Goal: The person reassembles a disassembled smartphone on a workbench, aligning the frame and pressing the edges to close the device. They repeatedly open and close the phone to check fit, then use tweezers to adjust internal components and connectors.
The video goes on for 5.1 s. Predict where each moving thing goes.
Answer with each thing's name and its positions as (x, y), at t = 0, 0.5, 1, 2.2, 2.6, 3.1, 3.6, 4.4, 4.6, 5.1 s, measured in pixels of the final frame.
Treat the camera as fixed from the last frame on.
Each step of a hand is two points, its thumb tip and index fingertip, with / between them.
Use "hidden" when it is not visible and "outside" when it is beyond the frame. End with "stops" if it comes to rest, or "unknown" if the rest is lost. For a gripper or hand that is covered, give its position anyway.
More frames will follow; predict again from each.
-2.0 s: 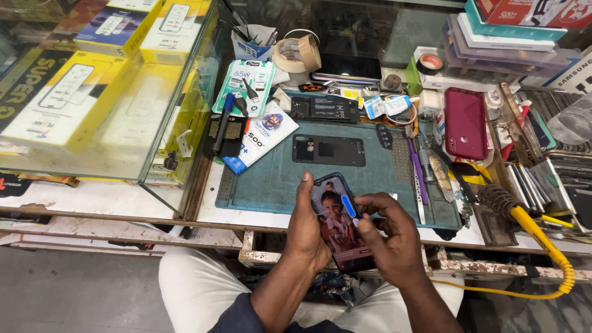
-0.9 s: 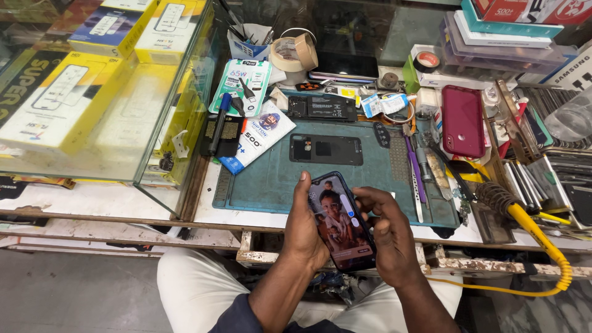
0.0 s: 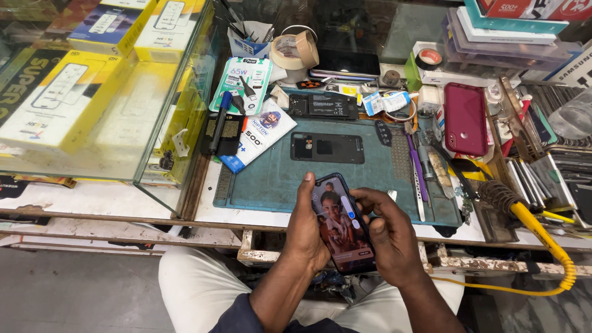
blue smartphone with open back: (341, 223) (336, 221) (321, 218) (328, 193) (328, 196) (326, 196) (336, 202) (339, 205) (344, 208) (351, 214)
left hand: (307, 176)/(346, 191) (293, 177)/(340, 193) (260, 192)/(325, 198) (342, 222)/(329, 196) (346, 226)/(331, 198) (346, 228)/(331, 199) (352, 239)/(333, 212) (352, 242)/(333, 213) (355, 244)/(336, 215) (359, 249)/(341, 215)
right hand: (375, 221)/(354, 195) (352, 226)/(357, 194) (342, 236)/(346, 219) (360, 236)/(353, 225) (352, 241)/(349, 228) (353, 244)/(351, 231) (359, 241)/(359, 234) (362, 239)/(358, 227) (361, 238)/(357, 225) (364, 241)/(364, 234)

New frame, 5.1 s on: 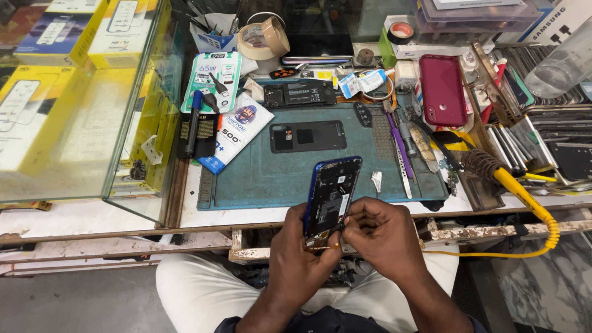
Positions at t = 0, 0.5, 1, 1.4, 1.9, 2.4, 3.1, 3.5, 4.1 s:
blue smartphone with open back: (329, 203) (332, 205) (304, 193) (303, 194) (315, 202) (323, 210) (316, 193) (313, 192) (316, 197)
left hand: (338, 237)/(317, 205) (340, 242)/(323, 211) (324, 222)/(304, 195) (323, 222)/(303, 196) (326, 235)/(314, 197) (264, 185)/(317, 197) (330, 197)/(312, 168) (327, 199)/(315, 167) (330, 205)/(320, 168)
right hand: (346, 228)/(345, 220) (345, 230)/(350, 228) (344, 228)/(334, 213) (336, 230)/(330, 224) (347, 218)/(345, 196) (354, 209)/(349, 198) (328, 214)/(331, 191) (320, 227)/(322, 181) (320, 233)/(324, 195)

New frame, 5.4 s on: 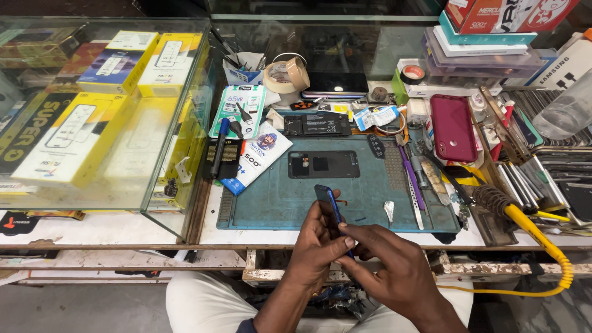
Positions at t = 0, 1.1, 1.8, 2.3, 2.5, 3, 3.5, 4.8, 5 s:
blue smartphone with open back: (334, 225) (341, 228) (343, 228) (345, 230) (344, 230) (343, 229) (343, 234) (332, 235) (329, 236)
left hand: (351, 239)/(337, 193) (362, 240)/(347, 202) (364, 239)/(345, 200) (365, 239)/(345, 200) (364, 236)/(344, 198) (360, 232)/(342, 198) (346, 226)/(350, 197) (306, 214)/(343, 189) (302, 212)/(344, 189)
right hand: (341, 262)/(343, 223) (353, 262)/(359, 218) (357, 261)/(363, 217) (357, 261)/(364, 219) (354, 260)/(365, 216) (351, 259)/(360, 210) (346, 264)/(352, 220) (321, 287)/(334, 257) (323, 289)/(336, 260)

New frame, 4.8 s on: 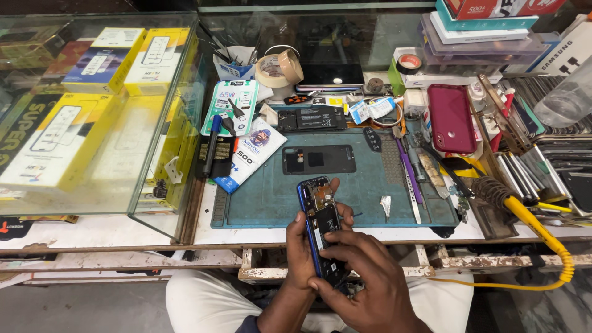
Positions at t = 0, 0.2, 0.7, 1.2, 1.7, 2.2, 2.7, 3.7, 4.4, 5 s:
blue smartphone with open back: (324, 231) (321, 232) (316, 231) (341, 231) (348, 228) (347, 228) (347, 228) (343, 232) (344, 233) (310, 244)
left hand: (298, 210)/(335, 184) (294, 208)/(336, 184) (291, 216)/(322, 183) (318, 218)/(332, 198) (315, 217)/(321, 212) (313, 217)/(320, 213) (316, 219)/(321, 213) (322, 219)/(325, 211) (319, 217)/(323, 216) (311, 252)/(312, 210)
right hand: (314, 284)/(326, 253) (316, 286)/(329, 257) (316, 289)/(338, 227) (332, 278)/(356, 219) (337, 271)/(368, 215) (336, 272)/(367, 213) (337, 272)/(364, 213) (346, 273)/(351, 226) (339, 275)/(353, 221) (328, 296)/(324, 234)

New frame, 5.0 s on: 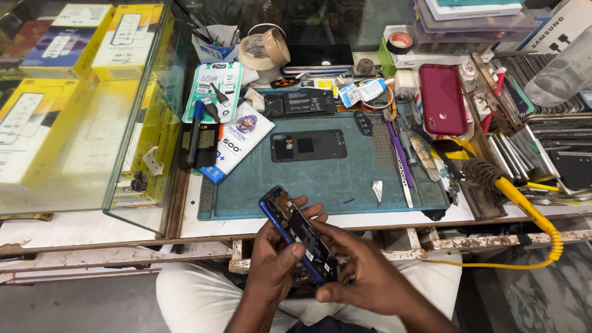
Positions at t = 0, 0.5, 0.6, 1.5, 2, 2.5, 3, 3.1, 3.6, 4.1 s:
blue smartphone with open back: (300, 237) (302, 238) (303, 238) (323, 246) stops
left hand: (301, 246)/(301, 200) (307, 233)/(300, 199) (308, 231)/(300, 199) (338, 251)/(325, 215) (340, 254)/(325, 219) stops
right hand: (320, 290)/(314, 225) (351, 204)/(352, 200) (351, 206)/(354, 202) (334, 221)/(332, 228) stops

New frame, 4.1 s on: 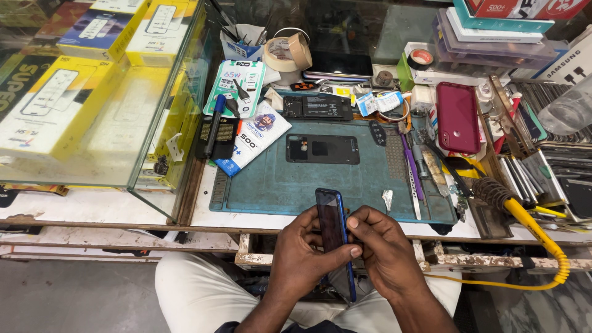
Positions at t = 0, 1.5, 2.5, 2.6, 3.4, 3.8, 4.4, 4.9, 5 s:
blue smartphone with open back: (336, 244) (337, 247) (337, 248) (337, 249) (338, 252) (328, 251) (322, 243) (295, 229) (299, 231)
tiny blue side-button strip: hidden (351, 235) hidden hidden hidden hidden hidden (387, 179) (387, 179)
left hand: (358, 251)/(341, 220) (348, 251)/(342, 213) (355, 254)/(347, 218) (355, 254)/(346, 218) (353, 254)/(344, 215) (331, 244)/(344, 218) (316, 230)/(339, 210) (295, 223)/(302, 186) (297, 224)/(305, 188)
right hand: (354, 221)/(352, 229) (356, 234)/(362, 230) (358, 239)/(348, 223) (359, 241)/(350, 225) (371, 236)/(361, 216) (383, 189)/(382, 181) (392, 175)/(392, 167) (409, 191)/(398, 178) (403, 199)/(395, 186)

